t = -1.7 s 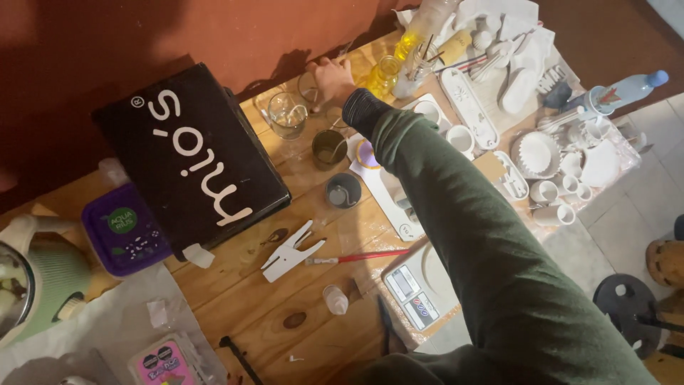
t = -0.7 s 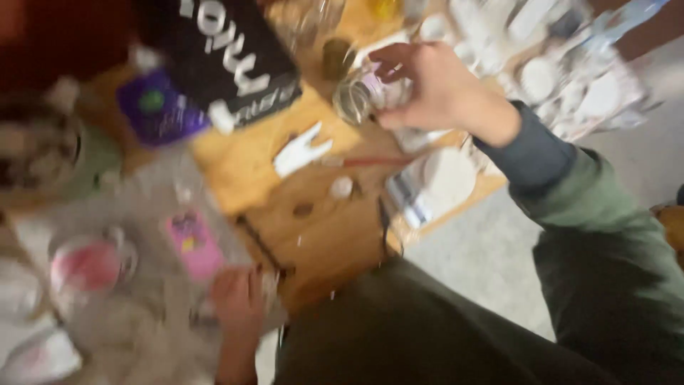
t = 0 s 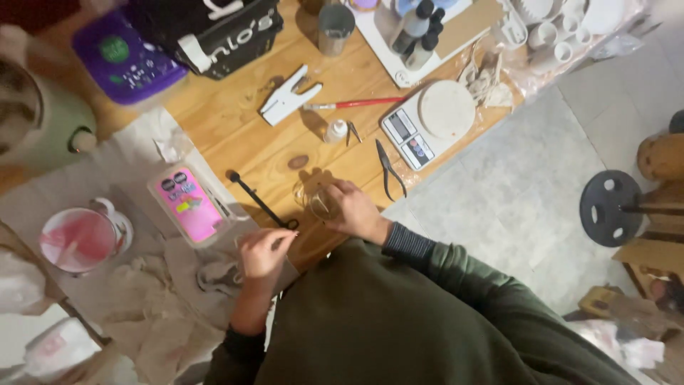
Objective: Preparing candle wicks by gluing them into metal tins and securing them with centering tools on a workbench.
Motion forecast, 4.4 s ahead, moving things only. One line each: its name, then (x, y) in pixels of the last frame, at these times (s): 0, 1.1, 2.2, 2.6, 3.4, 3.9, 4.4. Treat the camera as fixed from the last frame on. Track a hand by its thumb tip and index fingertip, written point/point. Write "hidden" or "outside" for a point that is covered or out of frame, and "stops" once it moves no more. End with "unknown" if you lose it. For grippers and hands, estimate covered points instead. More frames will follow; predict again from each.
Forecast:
white wick with metal tab: (318, 200) hidden (324, 212) (303, 215) (332, 242) (338, 256) (338, 250)
glue bottle with nozzle: (336, 132) (388, 168) (394, 196) (385, 173) (421, 159) (414, 171) (428, 159)
left hand: (293, 232)/(287, 231) (331, 203)/(330, 206) (310, 220)/(308, 213) (303, 205)/(297, 201) (319, 227)/(328, 217) (327, 240)/(336, 230) (329, 243)/(337, 232)
right hand: (328, 222)/(325, 182) (376, 179)/(385, 161) (380, 208)/(388, 193) (384, 201)/(389, 181) (491, 128)/(431, 156) (499, 142)/(426, 182) (504, 131)/(443, 158)

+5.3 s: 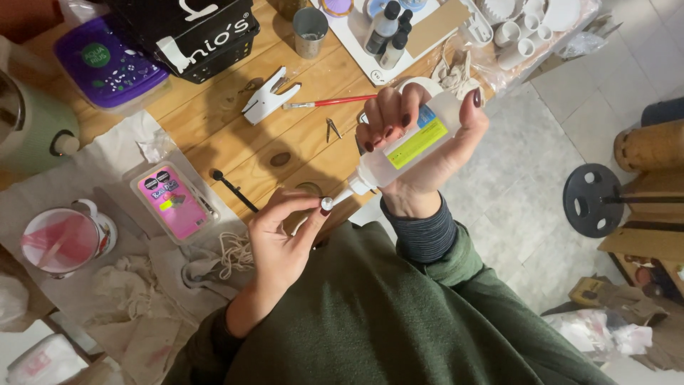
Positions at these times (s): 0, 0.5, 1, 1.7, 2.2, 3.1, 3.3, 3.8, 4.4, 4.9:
white wick with metal tab: (324, 206) (326, 207) (329, 203) (339, 206) (349, 213) (347, 217) stops
glue bottle with nozzle: (408, 143) (408, 144) (415, 167) (437, 168) (468, 170) (432, 149) (429, 148) (428, 146) (427, 147) (431, 142)
left hand: (324, 210)/(319, 200) (326, 210)/(321, 202) (329, 207)/(323, 199) (337, 210)/(334, 202) (346, 218)/(342, 211) (345, 221)/(339, 214) (344, 220)/(338, 214) (342, 221)/(336, 215) stops
right hand: (482, 99)/(413, 137) (481, 97)/(411, 138) (480, 150)/(404, 164) (514, 150)/(428, 163) (562, 131)/(462, 161) (513, 79)/(433, 145) (506, 82)/(430, 145) (502, 84)/(425, 145) (503, 85)/(424, 145) (504, 76)/(431, 139)

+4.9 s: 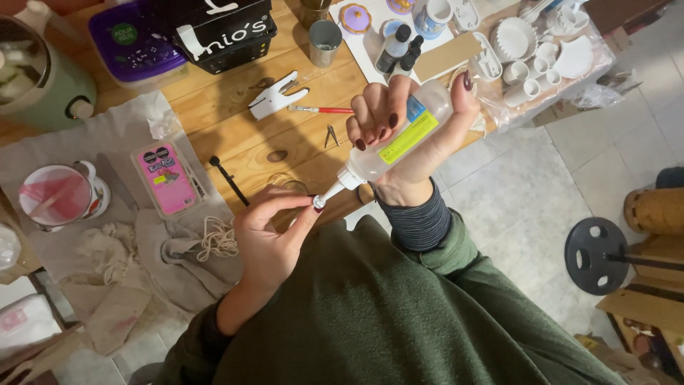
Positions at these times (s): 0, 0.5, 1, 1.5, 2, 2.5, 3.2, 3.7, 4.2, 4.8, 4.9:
white wick with metal tab: (318, 202) (318, 204) (318, 204) (319, 202) (316, 199) (305, 194) (281, 218) (292, 207) (292, 185) (313, 199) (308, 201)
glue bottle with nozzle: (400, 133) (401, 135) (404, 143) (410, 154) (404, 164) (404, 149) (317, 139) (300, 134) stops
left hand: (314, 204)/(308, 198) (314, 205)/(307, 199) (314, 206)/(307, 200) (315, 204)/(308, 199) (312, 204)/(305, 199) (303, 200)/(297, 194) (261, 207)/(267, 204) (275, 196)/(281, 197) (279, 181)/(281, 183) (268, 216)/(260, 204) (284, 220)/(265, 186)
right hand: (472, 79)/(404, 134) (477, 85)/(404, 136) (482, 95)/(404, 147) (496, 121)/(406, 157) (497, 144)/(399, 169) (492, 121)/(396, 150) (313, 154)/(317, 133) (314, 157)/(320, 145) (296, 189)/(296, 181) (310, 200)/(308, 193) (306, 202)/(305, 196)

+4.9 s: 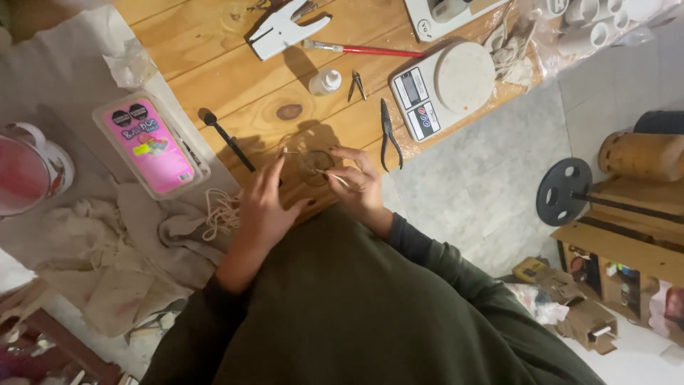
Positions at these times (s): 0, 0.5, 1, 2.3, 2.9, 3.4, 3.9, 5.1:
white wick with metal tab: (336, 178) (322, 165) (321, 164) (320, 162) (319, 162) (317, 151) (326, 153) (326, 153)
black needle-nose pliers: (388, 132) (388, 132) (388, 132) (388, 132) (384, 125) (385, 127) (342, 185) (322, 181)
left hand: (304, 197)/(281, 157) (319, 182)/(304, 146) (320, 183)/(307, 145) (320, 184)/(306, 146) (322, 180)/(301, 144) (336, 174)/(292, 135) (355, 234)/(353, 217) (319, 206)/(320, 196)
right hand: (330, 176)/(331, 170) (323, 170)/(323, 164) (322, 167)/(321, 161) (320, 166)/(319, 159) (386, 140)/(387, 130) (401, 149)/(403, 148) (380, 204)/(379, 199) (336, 188)/(334, 179)

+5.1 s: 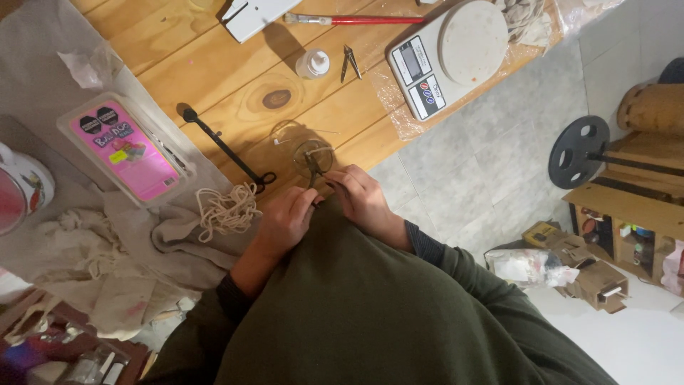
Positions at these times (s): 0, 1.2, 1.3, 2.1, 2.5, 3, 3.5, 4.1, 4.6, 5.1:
small clear glass jar: (313, 158) (313, 158) (313, 158) (313, 158) (313, 158) (313, 158) (313, 158) (307, 159) (331, 169) (427, 180)
white wick with metal tab: (318, 151) (318, 151) (318, 151) (318, 151) (318, 151) (318, 151) (318, 151) (313, 153) (344, 163) (436, 183)
black needle-nose pliers: (317, 174) (317, 175) (316, 175) (317, 174) (317, 172) (316, 171) (379, 175) (387, 94) (386, 88) (386, 85)
left hand: (315, 203)/(315, 194) (313, 200)/(314, 187) (313, 199)/(314, 188) (315, 201)/(314, 190) (315, 199)/(314, 191) (313, 202)/(316, 193) (363, 222)/(370, 215) (324, 175)/(282, 133) (337, 174)/(322, 138) (392, 195)/(381, 135)
right hand: (333, 184)/(330, 175) (331, 178)/(327, 168) (330, 179)/(328, 170) (329, 176)/(327, 168) (329, 176)/(327, 167) (332, 178)/(329, 171) (386, 181)/(378, 171) (383, 97)/(392, 94) (388, 111)/(398, 96) (419, 200)/(432, 130)

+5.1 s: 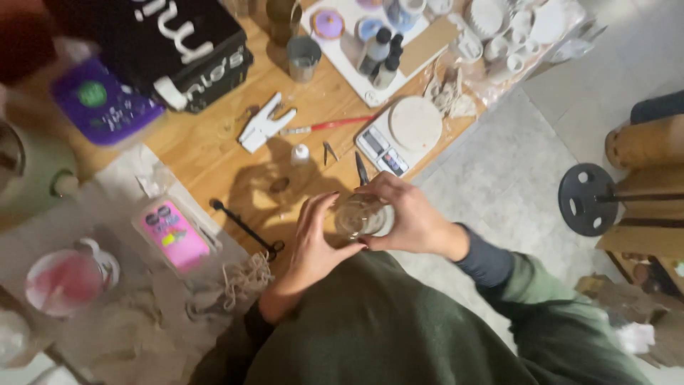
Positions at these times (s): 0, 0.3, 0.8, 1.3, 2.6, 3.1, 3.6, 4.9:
small clear glass jar: (363, 217) (378, 29) outside outside hidden hidden hidden hidden
glue bottle with nozzle: (300, 155) (300, 155) (300, 155) (300, 155) (300, 155) (300, 155) (300, 155) (431, 192)
olive-gold cup: (283, 16) (283, 16) (283, 16) (282, 15) (296, 223) stops
white wick with metal tab: hidden hidden (291, 13) hidden (299, 222) (305, 217) (290, 228) (300, 289)
left hand: (357, 242)/(333, 197) (286, 215)/(285, 210) unknown
right hand: (367, 235)/(360, 186) (374, 57)/(376, 1) outside (280, 6)/outside (302, 242)/(293, 201) (308, 220)/(313, 218) (324, 200)/(322, 192) (482, 189)/(427, 178)

